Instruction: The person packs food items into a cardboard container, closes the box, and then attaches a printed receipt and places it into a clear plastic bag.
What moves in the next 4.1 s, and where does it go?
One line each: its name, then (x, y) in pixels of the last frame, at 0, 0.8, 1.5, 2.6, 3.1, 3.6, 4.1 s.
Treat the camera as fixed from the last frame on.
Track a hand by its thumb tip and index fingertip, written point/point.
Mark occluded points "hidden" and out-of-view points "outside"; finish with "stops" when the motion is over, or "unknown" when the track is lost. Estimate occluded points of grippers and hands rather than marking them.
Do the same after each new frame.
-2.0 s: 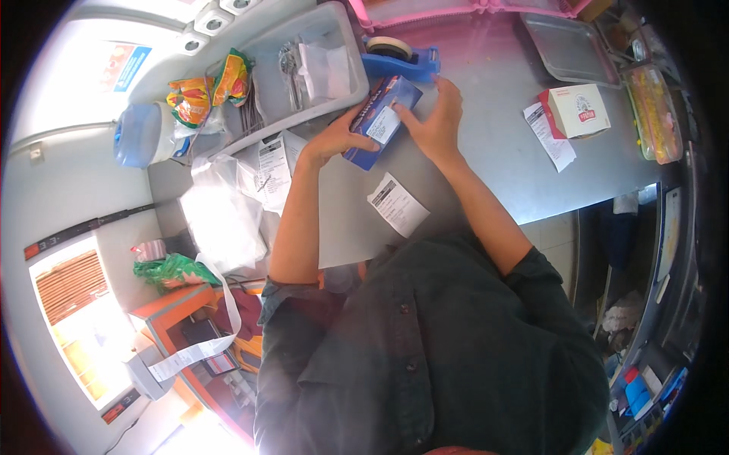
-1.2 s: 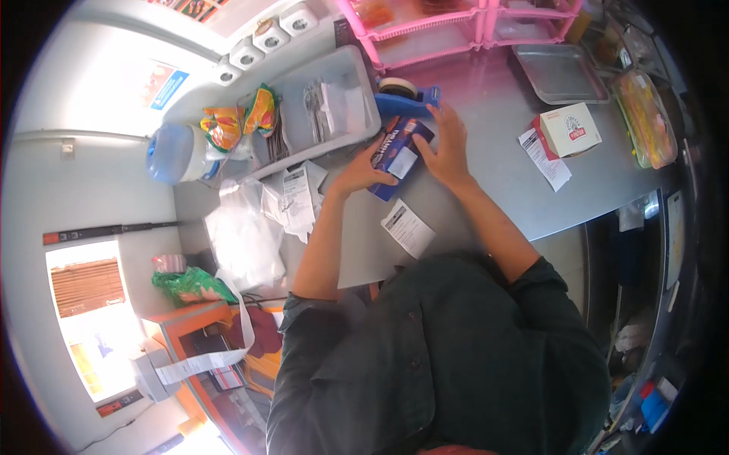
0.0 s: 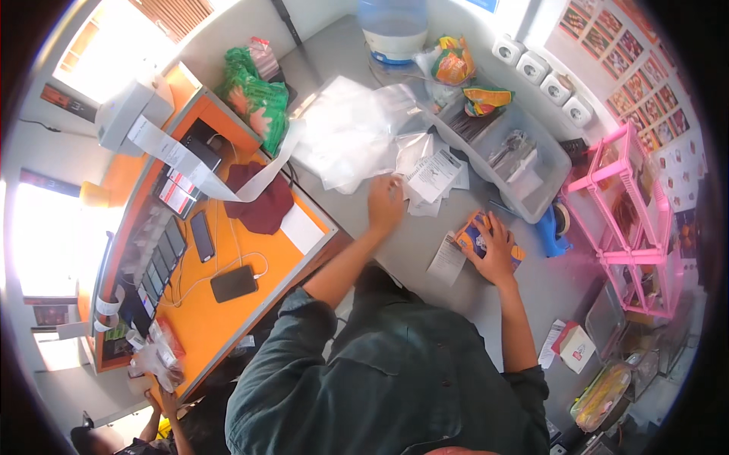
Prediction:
clear plastic bag: hidden (383, 109) (342, 128) (338, 342) (265, 375) (243, 391) (235, 381)
left hand: (400, 190)/(398, 181) (363, 84)/(371, 83) (302, 126)/(316, 71) (323, 327)/(325, 319) (260, 367)/(259, 362) (237, 400)/(243, 407) (241, 390)/(251, 397)
right hand: (465, 252)/(477, 222) (473, 181)/(476, 167) (391, 128)/(393, 132) (331, 325)/(333, 317) (243, 374)/(256, 367) (246, 374)/(252, 371) (224, 371)/(228, 369)

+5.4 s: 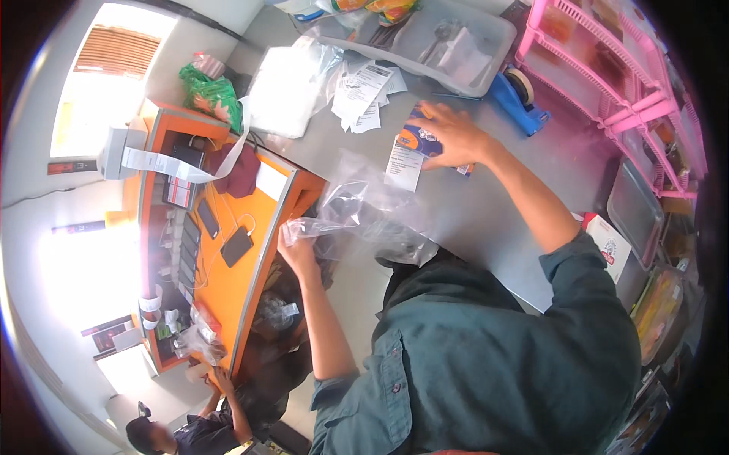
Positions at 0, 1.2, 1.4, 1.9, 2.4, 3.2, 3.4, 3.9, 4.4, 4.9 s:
blue and orange cardboard food box: (433, 140) (324, 137) (330, 172) (409, 160) (447, 170) (440, 187) (445, 216) (454, 200) (443, 181) (458, 192)
clear plastic bag: (370, 214) (392, 154) (388, 175) (431, 182) (449, 179) (445, 191) (455, 217) (458, 205) (460, 183) (502, 215)
left hand: (301, 225)/(302, 219) (364, 212)/(364, 149) (257, 199)/(250, 154) (337, 121)/(356, 109) (432, 212)/(460, 225) (406, 103)/(406, 97) (405, 115)/(417, 127) (453, 247)/(483, 209) (446, 218)/(468, 146) (478, 228)/(482, 217)
right hand: (430, 165)/(416, 132) (338, 178)/(303, 136) (351, 209)/(314, 175) (413, 214)/(384, 164) (421, 189)/(433, 157) (524, 246)/(534, 249) (538, 278)/(564, 268) (448, 213)/(452, 191) (452, 218)/(461, 183) (479, 76)/(484, 83)

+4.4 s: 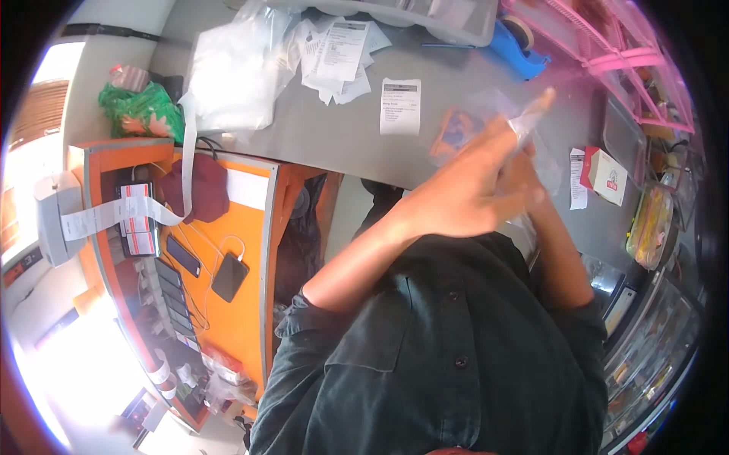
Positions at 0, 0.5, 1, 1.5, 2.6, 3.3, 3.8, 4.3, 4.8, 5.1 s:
blue and orange cardboard food box: (461, 139) (469, 146) (469, 146) (469, 146) (469, 146) (469, 146) (462, 135) (510, 140) (464, 149) (465, 157)
clear plastic bag: (501, 142) (517, 162) (497, 155) (526, 160) (507, 136) (502, 110) (479, 121) (524, 152) (497, 117) (486, 128)
left hand: (534, 193)/(550, 112) (498, 179)/(495, 167) (505, 181)/(506, 165) (514, 187)/(518, 179) (502, 113)/(500, 105) (478, 103)/(489, 57) (474, 131)/(464, 62) (457, 177)/(449, 82) (438, 156)/(444, 110) (459, 143)/(462, 127)
right hand: (477, 176)/(476, 137) (518, 27)/(513, 34) outside outside outside (476, 121)/(476, 123) (461, 122)/(462, 99) (587, 242)/(588, 210) (490, 177)/(492, 126) (477, 140)/(488, 108)

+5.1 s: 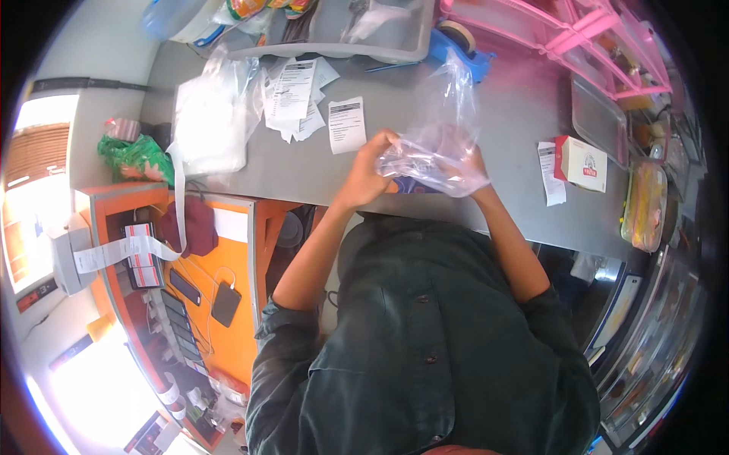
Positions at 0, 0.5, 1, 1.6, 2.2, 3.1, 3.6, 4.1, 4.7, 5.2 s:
clear plastic bag: (439, 142) (435, 149) (410, 135) (410, 135) (410, 135) (410, 135) (410, 135) (410, 135) (410, 135) (383, 165)
long printed receipt with QR code: (187, 415) (187, 415) (187, 415) (187, 415) (181, 416) (185, 414) (143, 343) (129, 242) (563, 27) (436, 182)
left hand: (405, 162)/(407, 147) (360, 162)/(362, 151) (202, 296)/(200, 291) (182, 381)/(186, 393) (179, 397)/(180, 403) (178, 403)/(179, 401) (136, 345)/(123, 308) (107, 207)/(110, 151) (406, 137)/(358, 105) (377, 182)/(375, 180)
right hand: (433, 156)/(443, 121) (555, 176)/(543, 169) (370, 283)/(344, 238) (188, 320)/(179, 313) (183, 319)/(178, 320) (183, 349)/(173, 350) (192, 321)/(184, 316) (213, 253)/(204, 211) (580, 53)/(579, 9) (428, 163)/(409, 164)

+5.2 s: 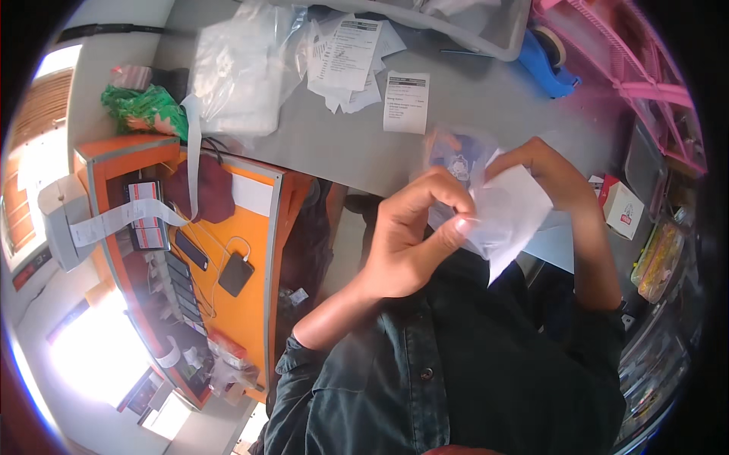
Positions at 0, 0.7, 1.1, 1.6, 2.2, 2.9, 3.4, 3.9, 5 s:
blue and orange cardboard food box: (458, 157) (458, 157) (458, 157) (458, 157) (476, 178) (474, 185) (472, 177) (484, 165) (264, 216)
clear plastic bag: (467, 188) (486, 181) (483, 180) (486, 184) (467, 167) (483, 161) (495, 157) (508, 156) (280, 184)
long printed receipt with QR code: (510, 216) (517, 204) (492, 189) (458, 170) (464, 164) (476, 178) (475, 172) hidden (244, 231)
left hand: (472, 223)/(470, 219) (496, 235)/(507, 188) (466, 224)/(435, 120) (438, 241)/(371, 124) (426, 180)/(417, 123) (440, 161)/(450, 150) (437, 148)/(443, 134) (460, 181)/(469, 162) (283, 229)/(248, 217)
right hand: (505, 189)/(486, 185) (546, 203)/(547, 192) (497, 198)/(487, 189) (464, 168)/(463, 151) (482, 159)/(478, 143) (517, 193)/(514, 168) (603, 282)/(621, 215) (487, 186)/(494, 162) (287, 207)/(275, 197)

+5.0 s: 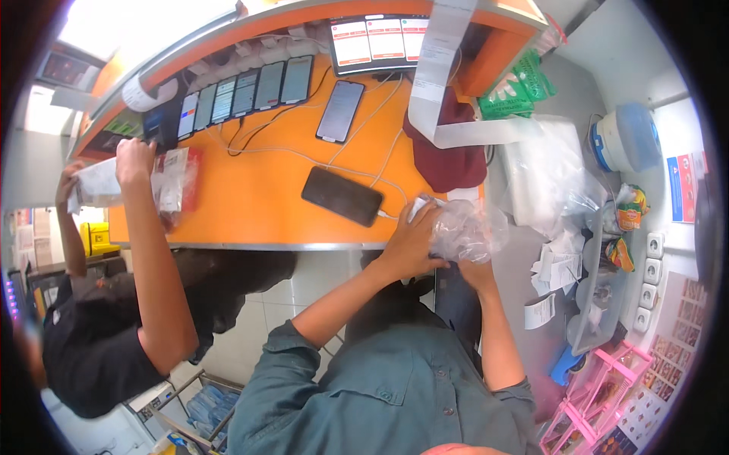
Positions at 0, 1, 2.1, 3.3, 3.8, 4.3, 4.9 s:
blue and orange cardboard food box: (447, 233) (447, 221) (496, 268) (466, 222) (484, 209) (447, 208) (456, 234)
clear plastic bag: (465, 231) (468, 233) (483, 254) (440, 176) (450, 165) (427, 167) (452, 178)
long printed receipt with QR code: (427, 214) (430, 210) (479, 259) (431, 207) (445, 190) (416, 195) (436, 212)
left hand: (446, 262)/(449, 220) (457, 243)/(460, 222) (467, 251)/(477, 239) (418, 189)/(414, 203) (430, 165)/(436, 182) (413, 180)/(408, 191) (435, 204)/(432, 200)
right hand: (457, 252)/(460, 234) (435, 254)/(463, 220) (540, 227)/(550, 212) (582, 204)/(584, 203) (590, 207)/(592, 210) (618, 223)/(618, 225) (496, 221)/(491, 219)

